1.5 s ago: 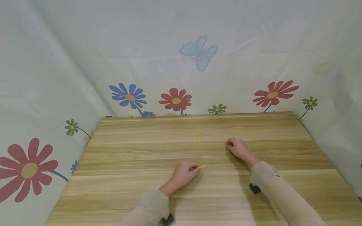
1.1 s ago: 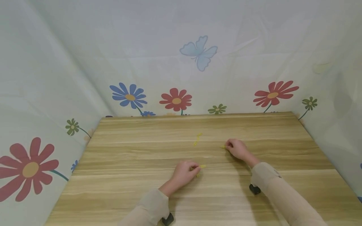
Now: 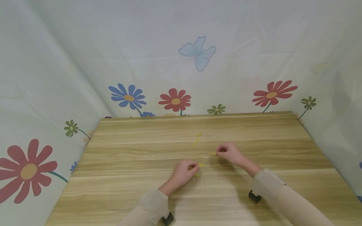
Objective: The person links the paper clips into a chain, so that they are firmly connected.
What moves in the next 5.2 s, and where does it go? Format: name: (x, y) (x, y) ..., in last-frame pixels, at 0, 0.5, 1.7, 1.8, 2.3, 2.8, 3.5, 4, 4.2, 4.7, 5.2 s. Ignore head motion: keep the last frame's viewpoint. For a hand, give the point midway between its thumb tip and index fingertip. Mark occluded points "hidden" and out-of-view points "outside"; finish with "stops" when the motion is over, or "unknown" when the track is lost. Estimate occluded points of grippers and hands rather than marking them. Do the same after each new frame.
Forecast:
yellow paper clip: (214, 154) (207, 158) (203, 161) (203, 161) (202, 162) (203, 162) (203, 164) (203, 162) (203, 161) (204, 158) (205, 152)
left hand: (196, 166) (196, 165) (196, 166) (196, 166) (194, 165) (192, 164) (193, 167) (195, 165) (197, 162) (198, 159) (199, 152)
right hand: (212, 153) (206, 157) (202, 160) (202, 160) (200, 161) (203, 160) (203, 160) (202, 160) (202, 159) (203, 156) (204, 150)

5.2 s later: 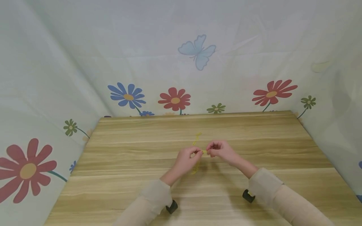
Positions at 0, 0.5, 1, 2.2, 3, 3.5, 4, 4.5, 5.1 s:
yellow paper clip chain: (196, 164) (196, 157) (199, 150) (196, 156) (192, 165) (189, 165) stops
yellow paper clip: (199, 134) (199, 134) (199, 134) (199, 134) (199, 134) (199, 134) (198, 134) (204, 139) (206, 142)
left hand: (198, 151) (195, 143) (198, 138) (190, 140) (182, 154) stops
right hand: (204, 150) (204, 147) (206, 146) (203, 163) (206, 162) (201, 140) (197, 133) (201, 138) (203, 142)

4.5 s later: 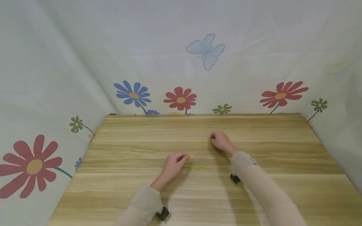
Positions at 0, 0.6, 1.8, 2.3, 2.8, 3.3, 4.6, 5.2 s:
yellow paper clip: (209, 140) (211, 143) (209, 144) (208, 146) (206, 149) (200, 154) (199, 155) (197, 154)
right hand: (206, 139) (208, 142) (206, 143) (207, 144) (204, 147) (199, 151) (199, 153) (196, 153)

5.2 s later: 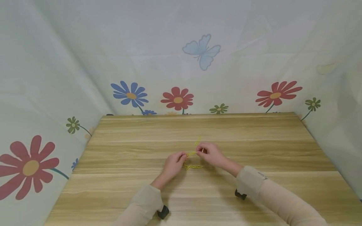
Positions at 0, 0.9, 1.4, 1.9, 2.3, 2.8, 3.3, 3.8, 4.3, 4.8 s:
right hand: (193, 152) (192, 155) (194, 156) (196, 147) (193, 142) (193, 143) (195, 144) stops

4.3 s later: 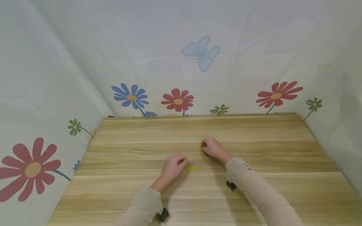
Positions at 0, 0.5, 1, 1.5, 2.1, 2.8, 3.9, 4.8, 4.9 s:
yellow paper clip: (199, 148) (199, 148) (199, 149) (199, 149) (198, 149) (198, 150) (198, 151) (194, 155) (194, 155)
right hand: (197, 146) (197, 146) (197, 147) (197, 148) (197, 148) (197, 149) (197, 149) (192, 153) (192, 154)

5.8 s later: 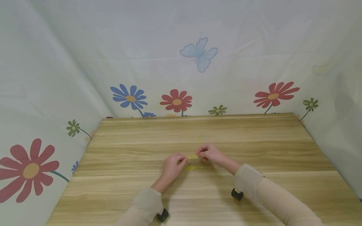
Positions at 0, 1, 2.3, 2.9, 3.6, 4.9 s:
right hand: (194, 154) (192, 156) (191, 155) (196, 142) stops

